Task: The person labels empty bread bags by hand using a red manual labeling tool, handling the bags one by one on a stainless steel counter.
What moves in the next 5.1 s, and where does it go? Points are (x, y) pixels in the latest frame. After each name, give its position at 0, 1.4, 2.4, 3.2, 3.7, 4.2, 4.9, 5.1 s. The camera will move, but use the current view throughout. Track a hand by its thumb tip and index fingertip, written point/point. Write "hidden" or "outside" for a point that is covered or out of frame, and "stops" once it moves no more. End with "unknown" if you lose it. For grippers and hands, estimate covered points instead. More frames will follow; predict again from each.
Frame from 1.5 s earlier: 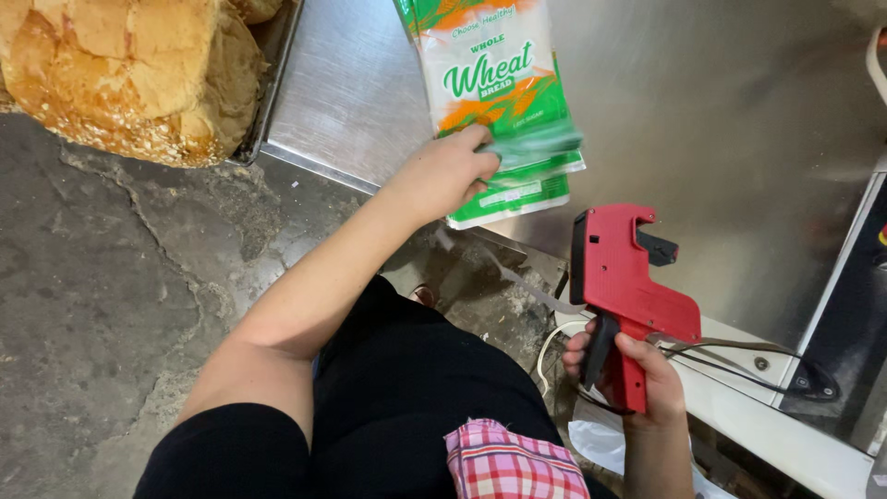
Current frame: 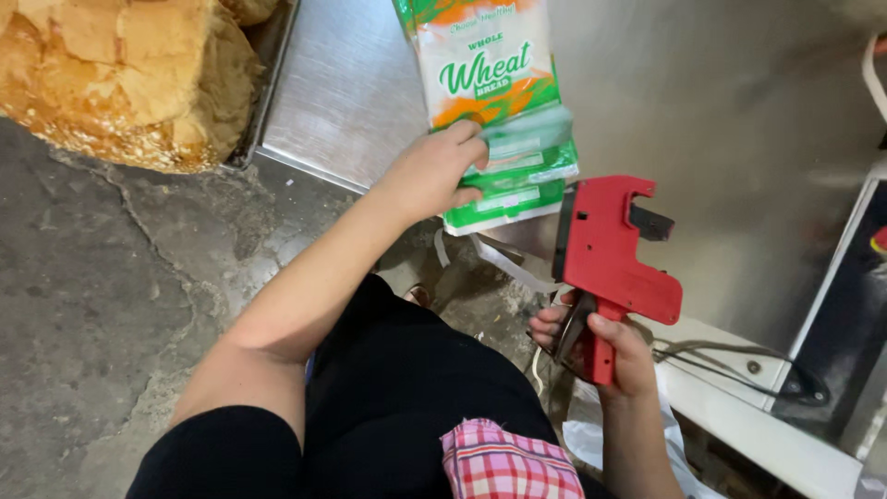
red labeling gun: (610, 261) (624, 248) (545, 200) (615, 246) (559, 212) (644, 266) (622, 275) (624, 277)
loose bunch of green wheat bread bags: (485, 68) (469, 62) (472, 54) (465, 60) (471, 60) (470, 62) (468, 86) (467, 85)
left hand: (478, 198)/(480, 165) (480, 172)/(478, 161) (460, 155)/(484, 153) (463, 162)/(482, 148) (479, 201)/(485, 163) (475, 176)/(485, 159) (471, 238)/(482, 206) (476, 236)/(475, 213)
right hand: (600, 318)/(572, 297) (629, 300)/(591, 285) (545, 266)/(556, 241) (629, 306)/(587, 296) (561, 276)/(569, 260) (648, 327)/(612, 308) (626, 330)/(591, 317) (627, 332)/(590, 318)

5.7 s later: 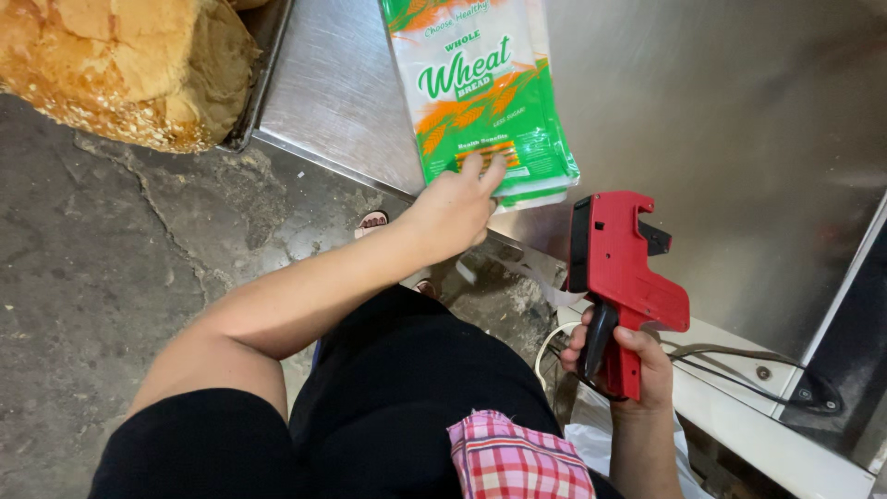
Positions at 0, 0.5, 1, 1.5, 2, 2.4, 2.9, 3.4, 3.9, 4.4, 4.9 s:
red labeling gun: (624, 273) (629, 276) (625, 276) (596, 263) (539, 240) (631, 273) (621, 274) (627, 259) (671, 190) (733, 199) (733, 199)
loose bunch of green wheat bread bags: (466, 71) (467, 70) (469, 72) (464, 69) (467, 78) (467, 74) (465, 76) (468, 77) (469, 74) (502, 87) (615, 21)
left hand: (477, 214)/(476, 198) (471, 207)/(473, 205) (481, 199)/(473, 189) (469, 164)/(462, 156) (475, 195)/(484, 176) (480, 217)/(479, 204) (484, 199)/(478, 188) (479, 178)/(468, 173) (482, 204)/(476, 187) (499, 230)/(508, 215) (489, 200)/(491, 147)
right hand: (625, 332)/(589, 317) (628, 336)/(592, 320) (628, 338)/(591, 322) (605, 332)/(566, 316) (541, 300)/(544, 286) (626, 329)/(602, 316) (638, 345)/(594, 322) (629, 309)/(597, 298) (657, 231)/(645, 234) (536, 196)/(522, 189) (641, 139)/(636, 106)

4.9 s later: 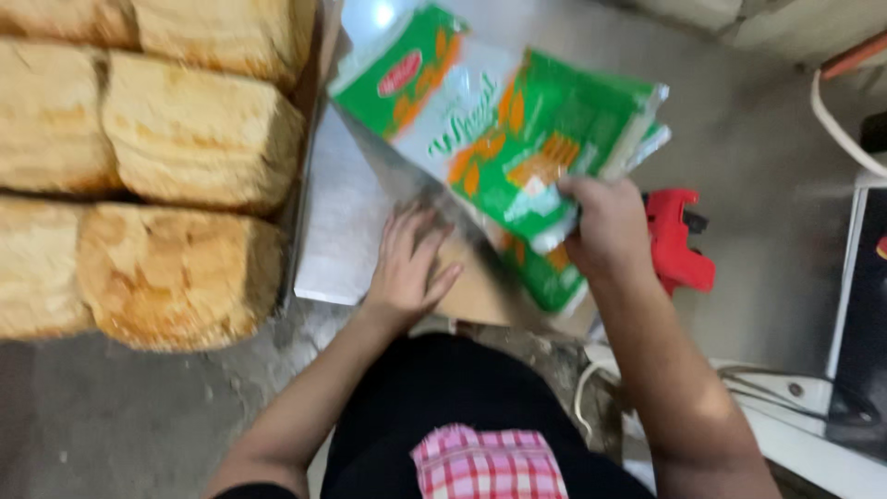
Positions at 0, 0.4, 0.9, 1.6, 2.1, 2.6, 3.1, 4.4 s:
red labeling gun: (672, 243) (672, 243) (672, 243) (672, 243) (672, 243) (578, 224) (565, 260) (598, 222)
loose bunch of green wheat bread bags: (478, 125) (433, 151) (634, 52) (617, 82) (625, 109) stops
flat stack of green wheat bread bags: (529, 261) (471, 248) (420, 188) (458, 164) (478, 165) stops
left hand: (458, 267)/(444, 225) (469, 222)/(443, 174) (407, 203)/(402, 167) (422, 193)/(414, 162) (433, 212)/(423, 178) (496, 242)/(472, 211) (522, 229)/(521, 211) (496, 206)/(506, 206)
right hand: (564, 188)/(556, 161) (557, 222)/(547, 195) (820, 138)/(815, 119) (690, 136)/(682, 126) (694, 205)/(705, 210) (555, 294)/(574, 276) (604, 295)/(607, 241) (536, 309)/(537, 286)

